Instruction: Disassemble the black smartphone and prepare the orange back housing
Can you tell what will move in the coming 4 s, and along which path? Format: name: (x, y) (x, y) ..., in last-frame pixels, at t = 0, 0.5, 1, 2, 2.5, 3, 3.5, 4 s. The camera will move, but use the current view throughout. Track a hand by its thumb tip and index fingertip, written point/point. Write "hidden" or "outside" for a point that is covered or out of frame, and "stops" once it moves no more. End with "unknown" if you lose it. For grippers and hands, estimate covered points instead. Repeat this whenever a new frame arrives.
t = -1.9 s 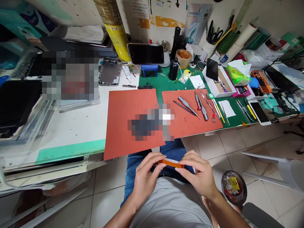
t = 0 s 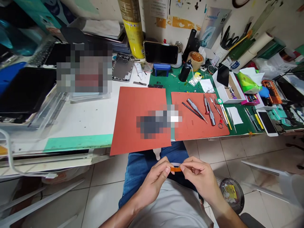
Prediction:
orange tape roll: (175, 167) (175, 167) (176, 167) (172, 163) stops
left hand: (169, 167)/(173, 178) (170, 166)/(174, 176) (170, 167)/(174, 177) (173, 175)/(181, 175) (173, 175)/(182, 176) (173, 175)/(182, 176) (171, 174)/(181, 174) (170, 176)/(182, 174)
right hand: (180, 167)/(177, 170) (180, 164)/(176, 169) (181, 163)/(177, 168) (186, 167)/(179, 170) (185, 165)/(180, 171) (185, 164)/(181, 171) (185, 166)/(180, 173) (187, 169)/(183, 175)

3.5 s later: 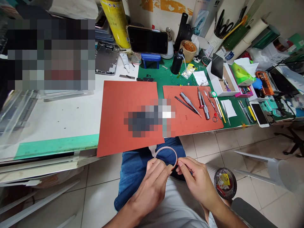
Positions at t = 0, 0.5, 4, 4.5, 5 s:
orange tape roll: (166, 159) (166, 161) hidden hidden (205, 144)
black-handled scissors: (221, 31) (221, 31) (221, 31) (252, 109) (188, 183)
right hand: (180, 163)/(175, 170) (182, 165)/(178, 172) outside (273, 103)/(262, 100) (201, 223)/(184, 199)

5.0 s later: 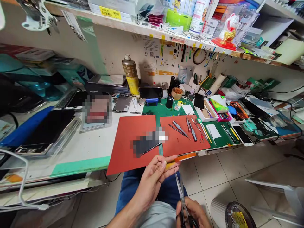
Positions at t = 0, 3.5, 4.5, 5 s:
black-handled scissors: (183, 206) hidden (220, 137) (220, 137)
small yellow piece of tape: hidden hidden (162, 144) (163, 133)
left hand: (167, 160)/(166, 166) (152, 142)/(148, 154) (160, 135)/(155, 142) (161, 128)/(160, 132)
right hand: (185, 227)/(176, 218) (186, 96)/(186, 104) (162, 141)/(162, 149) (166, 136)/(164, 140)

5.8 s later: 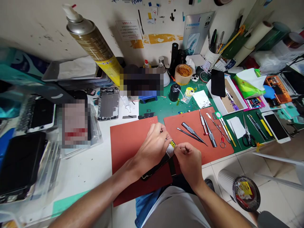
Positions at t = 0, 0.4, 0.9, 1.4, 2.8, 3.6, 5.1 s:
opened black smartphone: (158, 160) (158, 160) (159, 159) (158, 160) (157, 161) (157, 161) (151, 164)
black squeeze bottle with nozzle: (174, 92) (174, 92) (174, 92) (174, 92) (174, 92) (174, 92) (192, 139)
small yellow piece of tape: (172, 144) (172, 144) (173, 144) (173, 144) (170, 144) (162, 136) (152, 139)
left hand: (169, 137)/(168, 143) (169, 137)/(167, 144) (167, 138)/(168, 143) (166, 138)/(167, 140) (155, 172)/(144, 153) (136, 164)/(152, 154) (148, 165)/(156, 151)
right hand: (177, 146)/(178, 155) (176, 147)/(177, 155) (176, 147)/(178, 155) (178, 147)/(179, 153) (167, 174)/(166, 167) (166, 158)/(164, 153) (192, 141)/(192, 128)

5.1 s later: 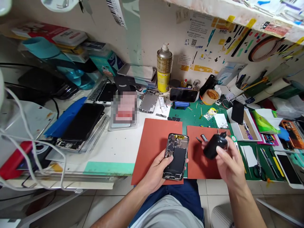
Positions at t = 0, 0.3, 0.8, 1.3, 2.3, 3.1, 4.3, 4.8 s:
opened black smartphone: (176, 156) (176, 157) (177, 158) (178, 158) (176, 157) (170, 150) stops
black squeeze bottle with nozzle: (215, 146) (210, 164) (207, 164) (206, 162) (213, 166) (205, 176) (189, 182) (185, 182)
small yellow piece of tape: (179, 137) (179, 137) (183, 140) (184, 141) (180, 137) (170, 130) stops
left hand: (175, 156)/(178, 149) (175, 159)/(179, 151) (179, 164)/(180, 152) (180, 164)/(181, 154) (171, 154)/(180, 150) (163, 145)/(173, 142) stops
right hand: (217, 147)/(216, 137) (212, 166)/(210, 155) (203, 170)/(205, 156) (203, 168)/(202, 155) (216, 170)/(213, 157) (202, 182)/(205, 169) (186, 188)/(190, 175) (182, 187)/(187, 176)

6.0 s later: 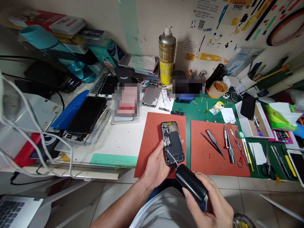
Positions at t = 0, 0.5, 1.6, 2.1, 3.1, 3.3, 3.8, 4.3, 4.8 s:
black squeeze bottle with nozzle: (191, 182) (206, 175) (199, 176) (204, 178) (232, 147) (249, 120) (235, 93) (214, 93) (212, 94)
left hand: (164, 139)/(174, 134) (165, 139)/(176, 134) (165, 140)/(177, 135) (165, 140)/(177, 136) (160, 141)/(167, 134) (160, 140)/(166, 133) (161, 141)/(169, 133) (166, 141)/(173, 134) (166, 139)/(175, 134)
right hand: (189, 188)/(194, 177) (203, 180)/(208, 170) (200, 179)/(201, 173) (201, 184)/(206, 174) (223, 149)/(228, 140) (237, 122)/(245, 115) (226, 95)/(235, 90) (207, 97)/(214, 91) (219, 102)/(225, 94)

